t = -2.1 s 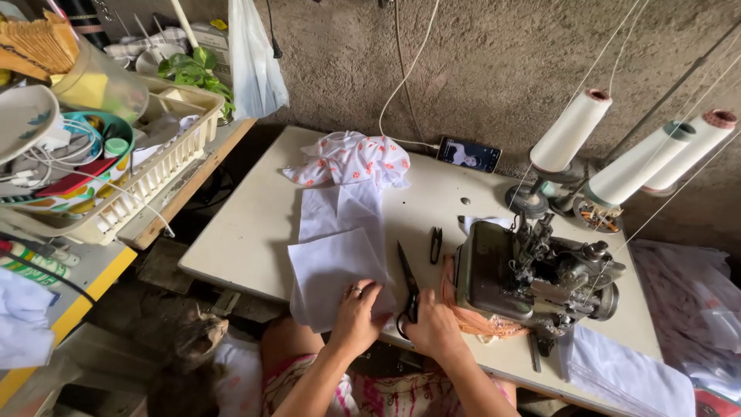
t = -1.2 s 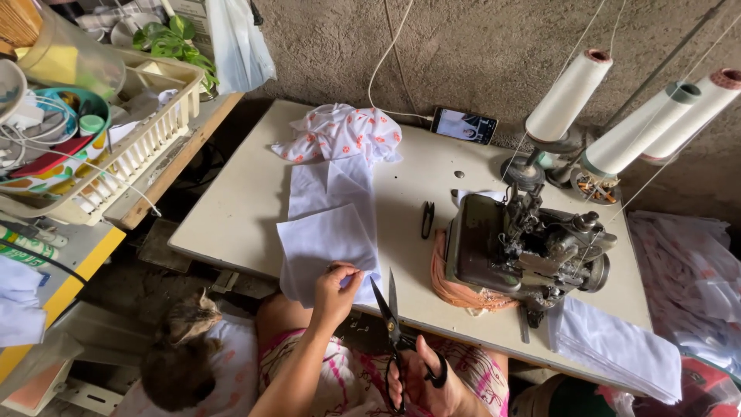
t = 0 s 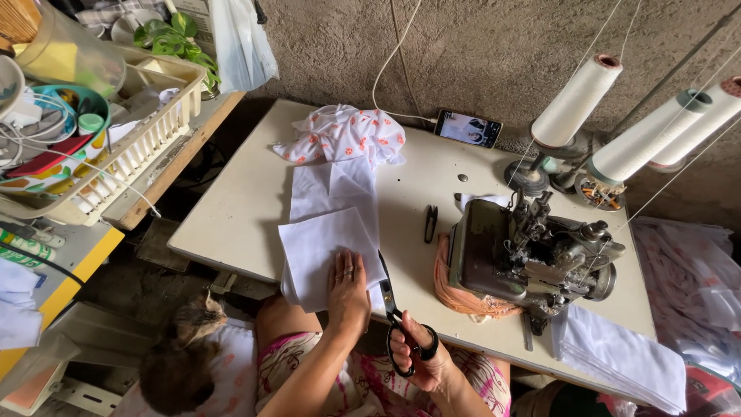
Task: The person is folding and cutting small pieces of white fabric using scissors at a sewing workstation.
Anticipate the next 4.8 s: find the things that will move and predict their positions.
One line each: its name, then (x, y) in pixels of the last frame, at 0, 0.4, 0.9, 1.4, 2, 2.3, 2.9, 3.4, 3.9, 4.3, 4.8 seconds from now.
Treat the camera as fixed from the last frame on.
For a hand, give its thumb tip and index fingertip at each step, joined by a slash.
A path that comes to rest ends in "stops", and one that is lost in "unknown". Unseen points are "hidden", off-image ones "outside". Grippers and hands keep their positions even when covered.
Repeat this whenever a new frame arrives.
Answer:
large black scissors: (394, 313) (383, 301) (375, 309) (384, 315) (371, 309) (373, 308) (370, 298) (388, 280) (367, 256) stops
stack of small white fabric pieces: (329, 255) (333, 263) (339, 272) (339, 271) (343, 277) (342, 275) (350, 282) (351, 276) (336, 278) (333, 253) (334, 268)
left hand: (352, 286)/(356, 253) (368, 287)/(361, 263) (362, 307)/(363, 275) (365, 309)/(360, 267) (368, 318)/(367, 280) (367, 320)/(367, 281) (367, 323)/(370, 289) (342, 303)/(357, 286) (312, 275)/(338, 265) (291, 262)/(314, 243) (360, 318)/(363, 287)
right hand: (406, 313)/(403, 339) (418, 299)/(395, 335) (418, 305)/(388, 341) (424, 319)/(397, 355) (417, 304)/(387, 339) (407, 308)/(395, 335) (412, 296)/(404, 316) (396, 289)/(404, 310) (375, 282)/(378, 253) (392, 257)/(375, 247) (401, 328)/(392, 303)

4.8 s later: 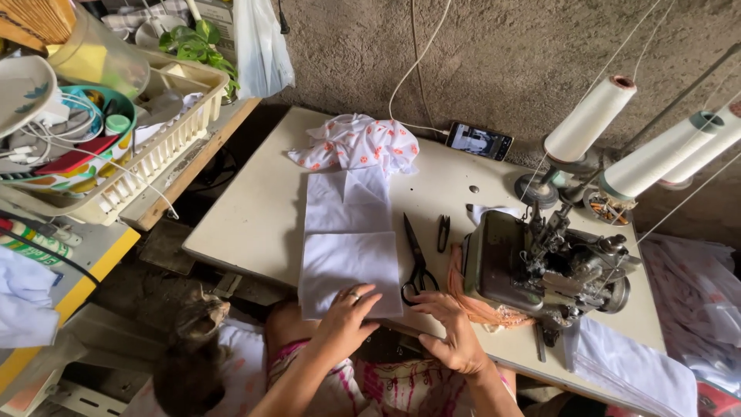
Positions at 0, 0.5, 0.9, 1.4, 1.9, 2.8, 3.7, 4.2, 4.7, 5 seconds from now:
left hand: (375, 325)/(379, 293) (375, 303)/(374, 303) (374, 306)/(374, 303) (379, 313)/(378, 307) (379, 298)/(377, 291) (321, 310)/(322, 296) (329, 257)/(318, 251) (364, 285)/(352, 252) (332, 267)/(330, 251) (319, 260)/(315, 251)
right hand: (420, 335)/(410, 310) (399, 316)/(404, 283) (401, 300)/(395, 292) (406, 297)/(406, 296) (392, 294)/(387, 284) (406, 292)/(398, 287) (398, 262)/(406, 262) (361, 301)/(372, 256) (380, 267)/(383, 252) (384, 255)/(385, 243)

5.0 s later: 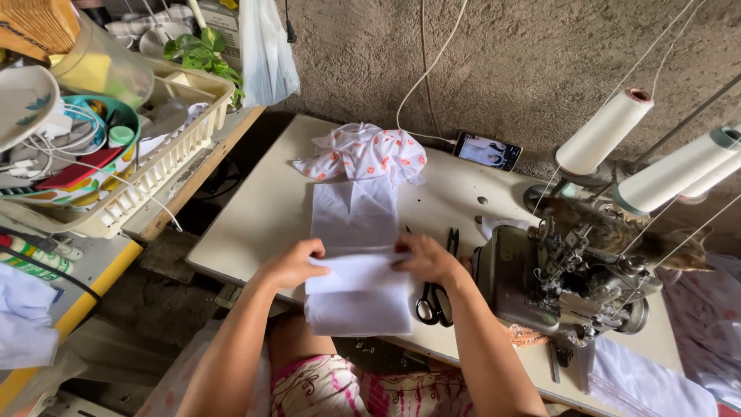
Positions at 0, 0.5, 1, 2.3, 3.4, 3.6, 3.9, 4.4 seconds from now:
left hand: (326, 272)/(321, 262) (335, 258)/(338, 238) (329, 265)/(332, 253) (343, 312)/(343, 283) (341, 247)/(340, 233) (337, 238)/(342, 228) (324, 222)/(326, 216) (318, 284)/(332, 273)
right hand: (392, 267)/(393, 254) (381, 252)/(381, 238) (381, 260)/(378, 235) (382, 319)/(371, 288) (371, 248)/(372, 233) (372, 238)/(376, 233) (384, 214)/(384, 215) (407, 283)/(397, 279)

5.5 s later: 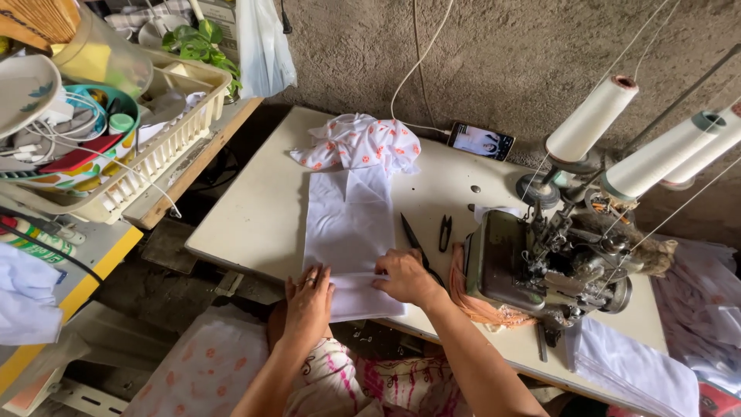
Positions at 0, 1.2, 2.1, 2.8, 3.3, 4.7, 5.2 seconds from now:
stack of small white fabric pieces: (357, 292) (364, 291) (370, 278) (364, 274) (376, 287) (381, 233) (388, 243)
left hand: (332, 288)/(329, 267) (298, 231)/(358, 248) (371, 279)/(354, 245) (346, 264)/(332, 240) (365, 288)/(376, 260) (385, 256)/(341, 190) (400, 290)/(344, 197)
right hand: (373, 285)/(378, 276) (368, 268)/(362, 268) (375, 262)/(388, 262) (378, 256)/(389, 246) (390, 290)/(402, 275) unknown

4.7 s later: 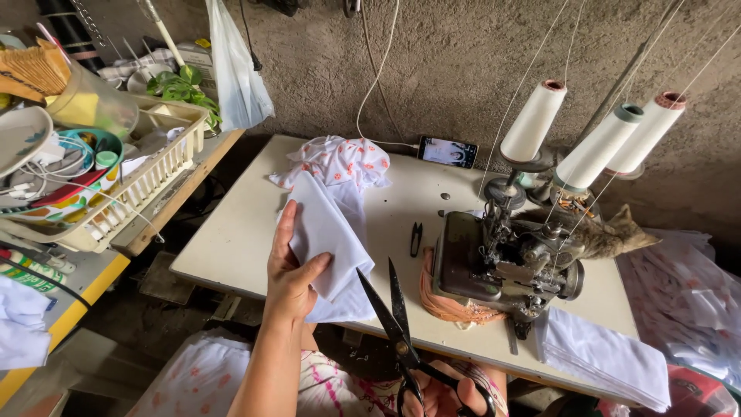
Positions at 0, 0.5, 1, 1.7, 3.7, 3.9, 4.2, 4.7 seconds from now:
large black scissors: hidden hidden (381, 345) (397, 341) hidden hidden (423, 326) (413, 309)
stack of small white fabric pieces: (326, 237) (323, 242) (307, 244) (334, 247) (377, 282) (386, 292) (382, 292) (381, 303)
left hand: (330, 257)/(289, 202) (335, 284)/(283, 205) (320, 287)/(274, 214) (346, 299)/(307, 220) (383, 319)/(354, 250) (389, 329)/(362, 259) (386, 326)/(358, 257) (379, 335)/(360, 266)

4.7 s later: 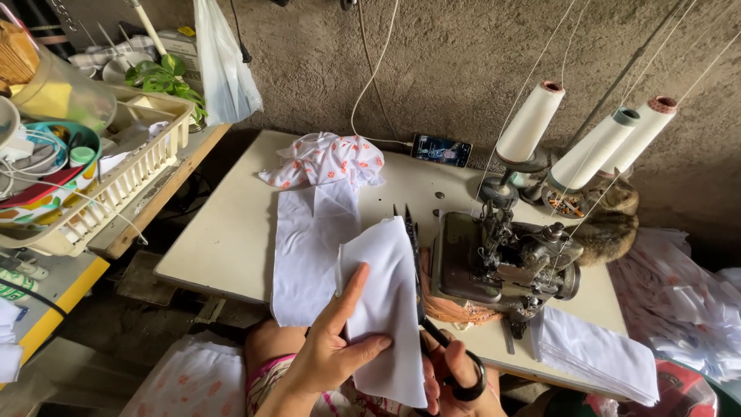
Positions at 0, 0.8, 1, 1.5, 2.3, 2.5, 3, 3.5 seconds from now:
large black scissors: (421, 315) (410, 380) (408, 379) (405, 375) (402, 369) (409, 363) (422, 370) (417, 368)
stack of small white fabric pieces: (384, 307) (319, 241) (317, 241) (314, 244) (325, 249) (328, 250) (318, 240) (338, 250)
left hand: (383, 340)/(363, 270) (300, 256)/(290, 201) (296, 255)/(288, 198) (293, 253)/(286, 204) (310, 266)/(285, 206) (321, 279)/(279, 197) (327, 295)/(260, 210) (344, 317)/(286, 219)
right hand: (455, 336)/(395, 328) outside outside outside (464, 409)/(413, 403) (467, 411)/(415, 408) (466, 415)/outside (487, 410)/outside

